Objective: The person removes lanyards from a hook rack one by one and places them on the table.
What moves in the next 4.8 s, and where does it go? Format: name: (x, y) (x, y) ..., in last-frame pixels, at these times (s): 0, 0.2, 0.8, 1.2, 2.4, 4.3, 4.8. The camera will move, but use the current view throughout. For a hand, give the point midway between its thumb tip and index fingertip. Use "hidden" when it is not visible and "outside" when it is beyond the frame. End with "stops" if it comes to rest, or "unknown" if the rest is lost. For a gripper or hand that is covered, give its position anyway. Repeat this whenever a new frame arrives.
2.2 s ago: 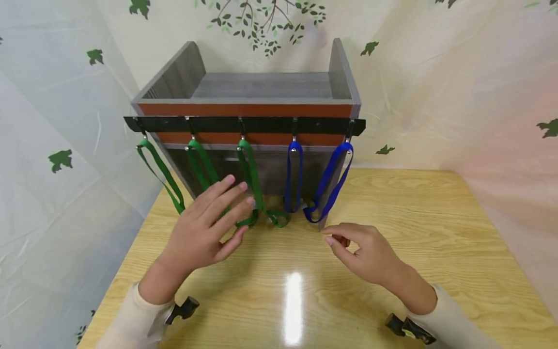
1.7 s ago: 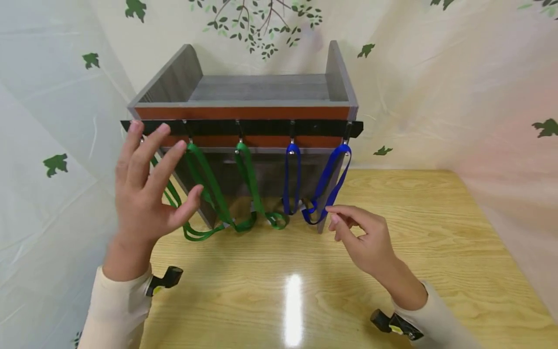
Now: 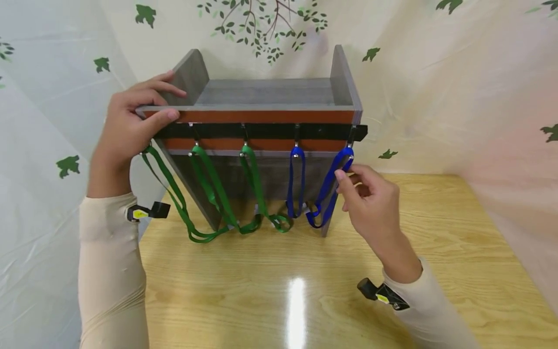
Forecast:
blue lanyard: (332, 180) (332, 181) (329, 180) (336, 182) (415, 149) hidden hidden
right hand: (339, 175) (333, 181) (324, 187) (336, 184) (436, 132) unknown

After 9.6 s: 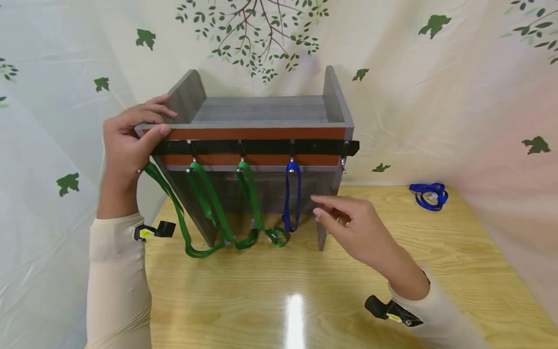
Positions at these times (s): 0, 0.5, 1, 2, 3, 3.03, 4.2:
blue lanyard: (292, 196) (292, 196) (288, 190) (285, 189) (291, 218) (292, 218) (308, 251)
right hand: (314, 206) (295, 205) (285, 207) (277, 202) (288, 206) (289, 207) (302, 230)

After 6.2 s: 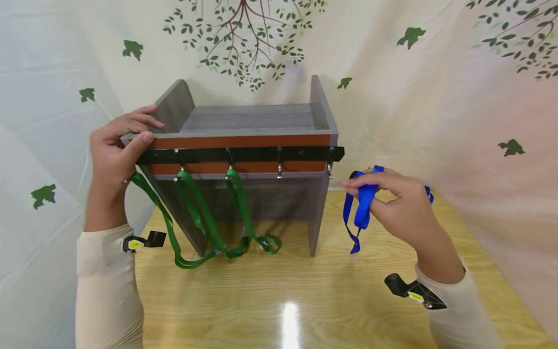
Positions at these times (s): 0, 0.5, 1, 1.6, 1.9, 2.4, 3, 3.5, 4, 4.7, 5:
blue lanyard: (362, 204) (373, 183) (383, 169) (391, 148) (390, 158) (384, 187) (384, 217) (382, 196) (375, 184) (380, 202) (377, 201)
right hand: (350, 191) (371, 159) (391, 137) (397, 124) (394, 143) (384, 185) (380, 216) (383, 193) (382, 185) (387, 191) (394, 183)

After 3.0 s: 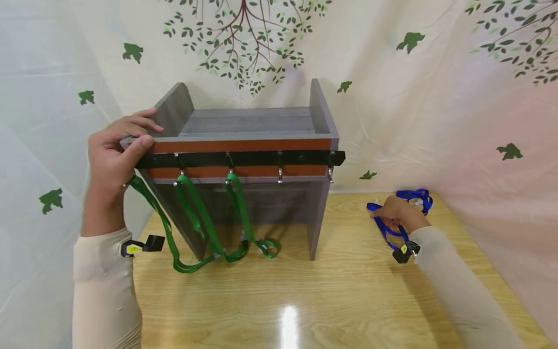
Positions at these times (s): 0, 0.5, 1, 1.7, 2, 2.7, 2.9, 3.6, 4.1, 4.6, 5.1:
blue lanyard: (386, 223) (384, 204) (380, 193) (383, 209) stops
right hand: (379, 219) (382, 197) (382, 188) (387, 194) (393, 186) (372, 178) (365, 176) (353, 188) (334, 207) (304, 216) (283, 214)

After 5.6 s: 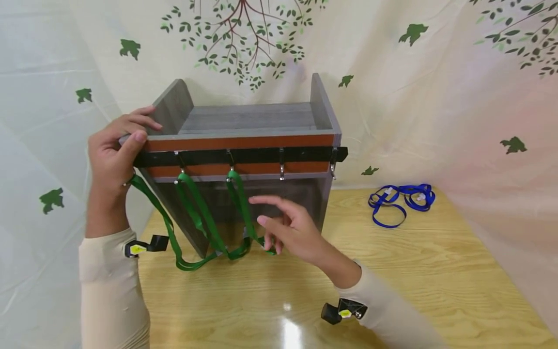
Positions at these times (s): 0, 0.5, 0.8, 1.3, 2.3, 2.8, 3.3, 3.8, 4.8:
green lanyard: (244, 209) (244, 208) (250, 202) (247, 206) (269, 237) (276, 231) (284, 233) (288, 225) (303, 236)
right hand: (257, 210) (245, 208) (253, 209) (251, 213) (265, 213) (278, 209) (288, 206) (293, 206) (299, 211)

